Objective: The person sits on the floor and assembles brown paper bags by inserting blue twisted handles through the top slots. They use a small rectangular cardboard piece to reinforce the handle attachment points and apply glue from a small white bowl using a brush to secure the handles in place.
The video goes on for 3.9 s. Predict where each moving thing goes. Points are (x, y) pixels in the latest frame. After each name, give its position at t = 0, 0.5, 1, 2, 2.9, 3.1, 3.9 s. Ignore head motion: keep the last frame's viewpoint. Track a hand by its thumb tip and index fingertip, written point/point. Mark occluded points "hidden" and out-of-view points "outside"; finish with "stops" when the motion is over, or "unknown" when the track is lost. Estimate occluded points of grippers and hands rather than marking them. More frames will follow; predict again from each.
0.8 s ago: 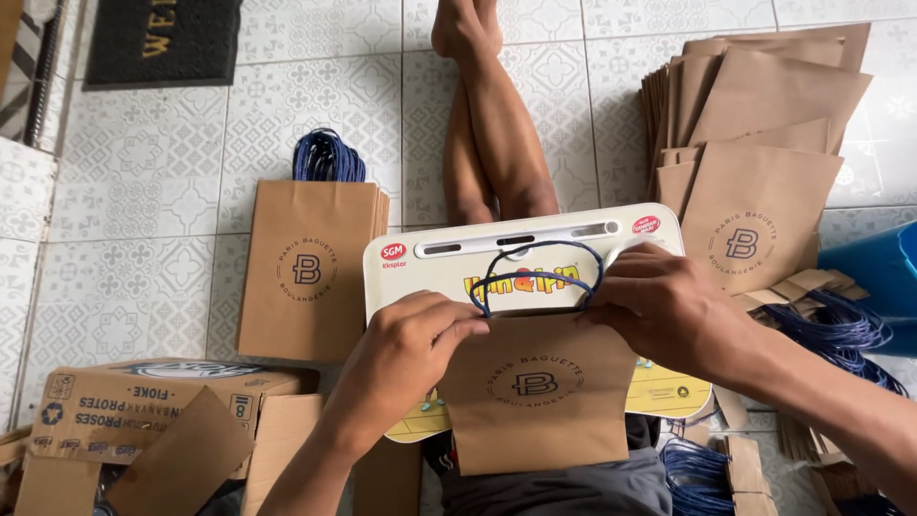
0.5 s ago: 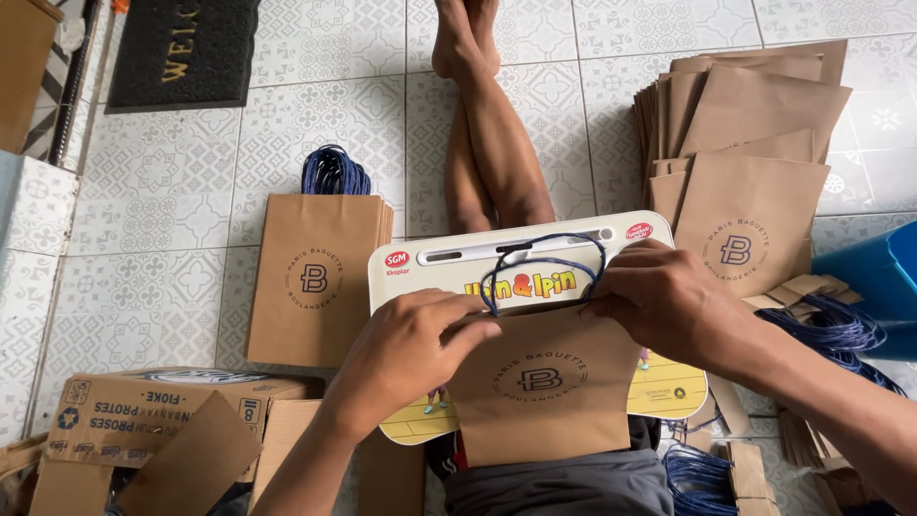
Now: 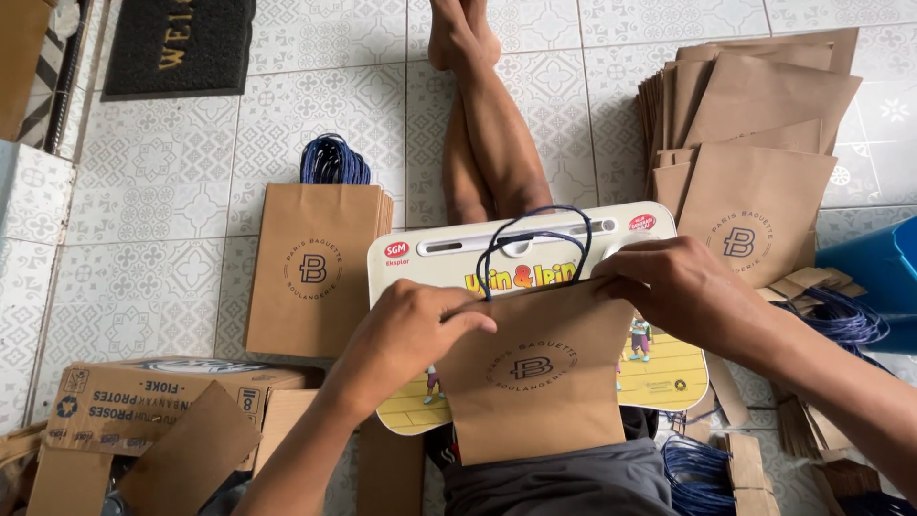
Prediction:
brown paper bag with blue handles: (533, 371) (529, 375) (530, 376) (523, 378) (521, 366) (518, 363) (520, 358)
left hand: (491, 324)/(483, 318) (484, 320)/(472, 320) (480, 337)/(463, 331) (506, 315)/(484, 331) (500, 308)/(478, 261) (488, 307)/(475, 267) (485, 298)/(487, 262)
right hand: (602, 285)/(595, 285) (600, 291)/(593, 291) (582, 315)/(594, 312) (551, 318)/(551, 302) (472, 319)/(488, 260) (465, 327)/(477, 266) (508, 287)/(500, 262)

